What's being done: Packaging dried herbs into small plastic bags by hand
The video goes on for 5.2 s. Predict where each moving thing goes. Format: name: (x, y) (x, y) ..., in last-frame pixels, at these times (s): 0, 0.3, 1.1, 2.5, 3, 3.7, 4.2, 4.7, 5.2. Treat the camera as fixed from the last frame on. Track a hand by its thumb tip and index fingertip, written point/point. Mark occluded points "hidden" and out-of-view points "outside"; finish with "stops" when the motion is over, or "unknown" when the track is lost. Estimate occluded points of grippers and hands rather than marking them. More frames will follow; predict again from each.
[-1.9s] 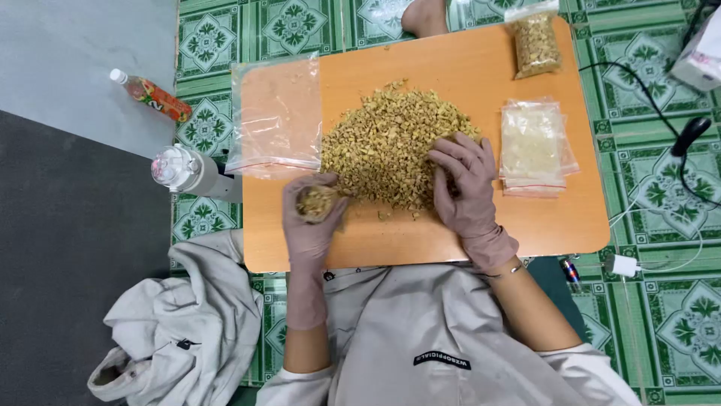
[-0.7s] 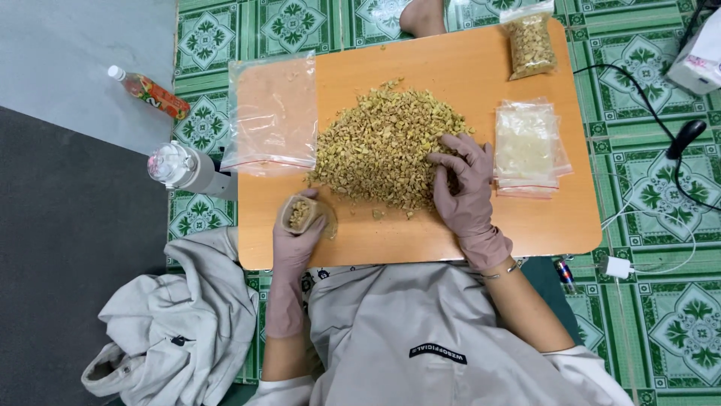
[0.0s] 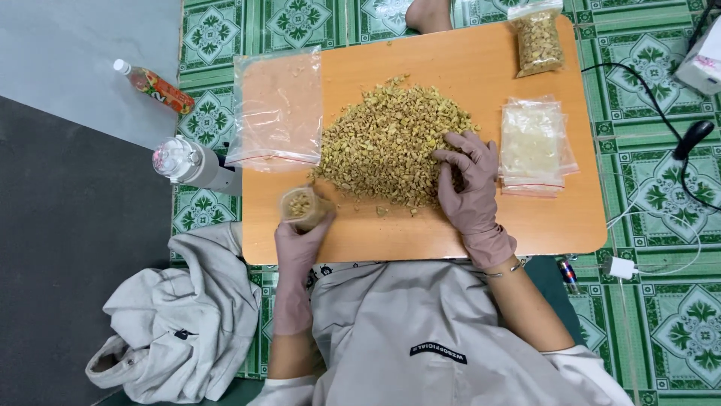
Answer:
small clear zip bag of dried herbs: (303, 208) (298, 204) (303, 211) (319, 215) (313, 216) (323, 217) stops
left hand: (335, 220)/(310, 196) (328, 218)/(307, 203) (349, 218)/(314, 188) (344, 224)/(326, 201) (342, 231)/(305, 185) (345, 228)/(321, 198) (348, 232)/(322, 201) stops
right hand: (445, 163)/(432, 155) (445, 163)/(433, 156) (446, 161)/(433, 156) (443, 166)/(432, 159) (442, 166)/(431, 158) (467, 160)/(467, 118) (468, 141)/(449, 99) (426, 157)/(399, 136) (395, 153)/(394, 138)

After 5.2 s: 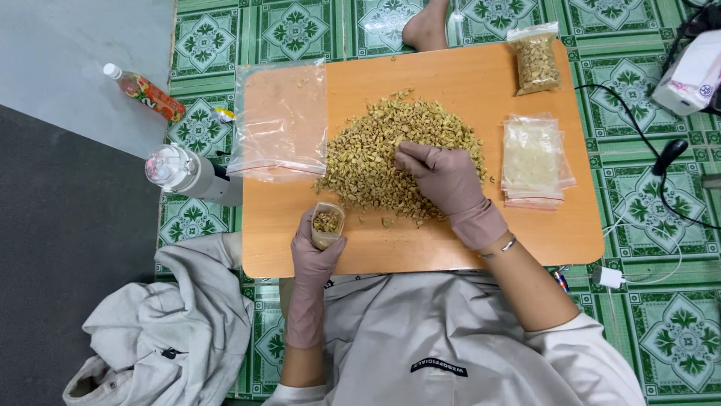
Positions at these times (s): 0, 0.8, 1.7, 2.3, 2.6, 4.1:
small clear zip bag of dried herbs: (327, 226) (326, 223) (340, 216) (382, 185) stops
left hand: (349, 240)/(324, 210) (346, 235)/(324, 210) (360, 224)/(333, 190) (395, 193)/(372, 160) stops
right hand: (402, 160)/(402, 146) (363, 190)/(357, 143) (401, 193)/(380, 135) (410, 169)/(387, 144) (410, 165)/(382, 146) (419, 173)/(411, 151)

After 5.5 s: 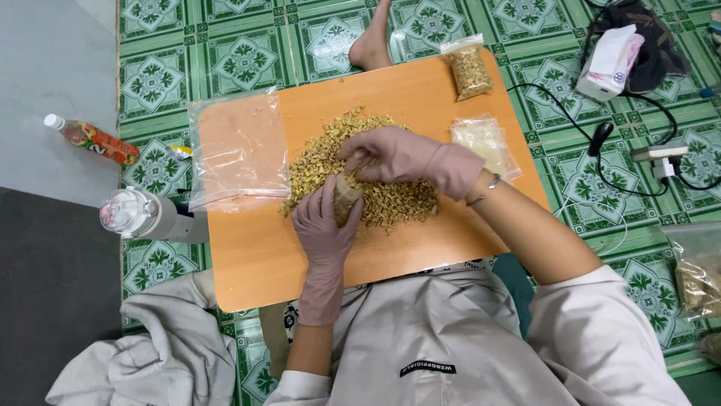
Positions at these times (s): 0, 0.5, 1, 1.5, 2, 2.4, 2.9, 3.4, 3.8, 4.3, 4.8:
small clear zip bag of dried herbs: (346, 196) (321, 214) (306, 220) (308, 227) (307, 219) (305, 223) (315, 216) stops
left hand: (360, 198)/(332, 174) (342, 206)/(305, 181) (330, 207)/(291, 199) (336, 211)/(295, 203) (335, 203)/(291, 196) (329, 200)/(281, 195) (339, 201)/(290, 190) (338, 203)/(285, 191) (338, 204)/(285, 193) (344, 203)/(295, 191) (334, 206)/(283, 194)
right hand: (360, 178)/(341, 154) (374, 164)/(365, 158) (403, 171)/(392, 160) (415, 161)/(405, 153) (412, 163)/(402, 155) (411, 164)/(402, 156) (336, 204)/(306, 211) (339, 200)/(310, 197) (326, 207)/(303, 207) (327, 218)/(302, 214) (416, 174)/(397, 166)

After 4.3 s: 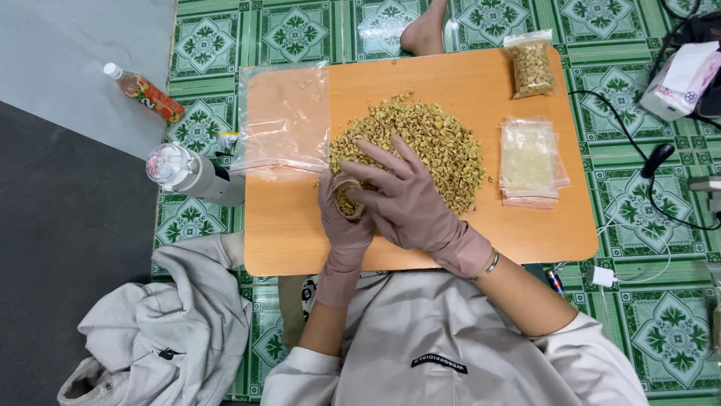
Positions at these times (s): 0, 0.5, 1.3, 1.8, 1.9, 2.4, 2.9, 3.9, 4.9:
small clear zip bag of dried herbs: (350, 200) (347, 201) (351, 209) (358, 202) (359, 201) (367, 194) (374, 192) (388, 180) (376, 197)
left hand: (381, 190)/(334, 172) (371, 193)/(323, 173) (372, 197)/(331, 179) (382, 201)/(332, 170) (380, 200)/(331, 171) (388, 195)/(355, 166) (394, 195)/(365, 168) (412, 182)/(379, 151) (460, 234)/(453, 226)
right hand: (368, 203)/(343, 195) (462, 171)/(444, 160) (381, 197)/(375, 142) (396, 171)/(392, 106) (403, 165)/(398, 108) (395, 178)/(374, 142) (413, 155)/(402, 137) (397, 166)/(388, 158) (400, 180)/(386, 155)

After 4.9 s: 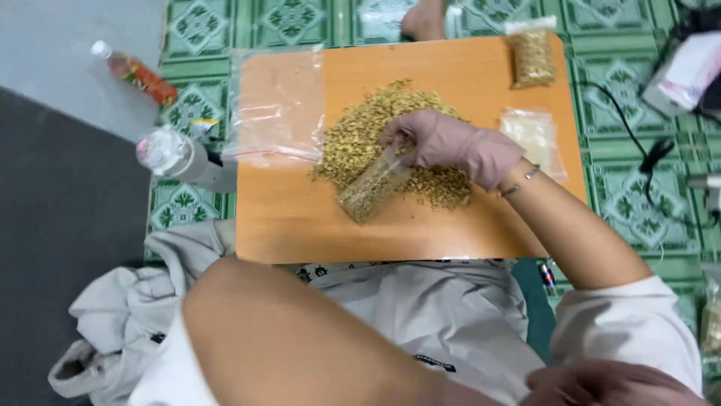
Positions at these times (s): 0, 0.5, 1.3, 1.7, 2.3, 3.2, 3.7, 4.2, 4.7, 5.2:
small clear zip bag of dried herbs: (374, 187) (379, 181) (395, 173) (376, 179) (374, 173) (367, 185) (370, 188) (369, 190) (390, 184) (384, 197)
pile of dried herbs: (392, 144) (392, 144) (392, 144) (392, 144) (392, 144) (392, 144) (392, 144) (412, 131) stops
left hand: (460, 227)/(453, 219) (515, 307)/(512, 294) (411, 189)/(383, 152) (395, 177)/(376, 169) (396, 168)/(372, 155) (391, 179)/(358, 158) (394, 183)/(362, 162) (400, 184)/(368, 164) (418, 173)/(377, 165) (402, 186)/(368, 179)
right hand: (400, 170)/(386, 145) (408, 163)/(397, 139) (395, 174)/(385, 149) (378, 177)/(362, 158) (400, 140)/(369, 128) (408, 180)/(398, 152) (421, 148)/(405, 132) (408, 243)/(402, 181) (438, 153)/(419, 145) (409, 186)/(411, 184)

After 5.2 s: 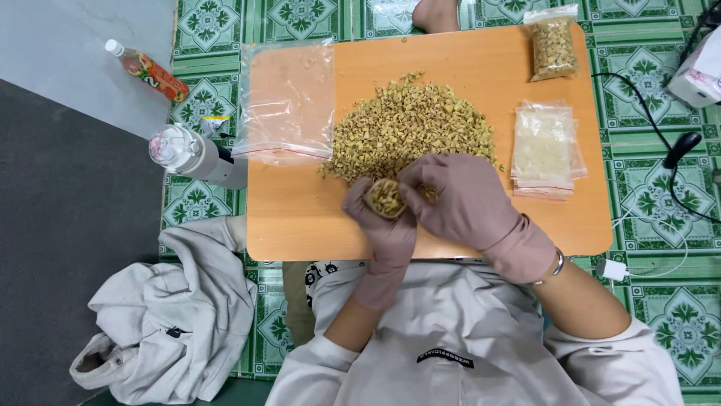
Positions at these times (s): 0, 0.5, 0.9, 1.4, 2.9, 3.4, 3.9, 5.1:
small clear zip bag of dried herbs: (385, 198) (382, 200) (383, 205) (382, 204) (387, 210) (384, 213) (390, 207) (383, 203)
left hand: (404, 187)/(369, 181) (405, 211)/(385, 183) (405, 216)/(387, 188) (401, 213)/(389, 190) (404, 224)/(390, 196) (405, 221)/(391, 196) (408, 223)/(395, 194) (410, 213)/(390, 189)
right hand: (409, 189)/(412, 186) (393, 187)/(398, 177) (391, 190)/(393, 179) (387, 193)/(387, 182) (391, 189)/(393, 183) (391, 193)/(396, 186) (402, 191)/(401, 183) (427, 214)/(444, 160)

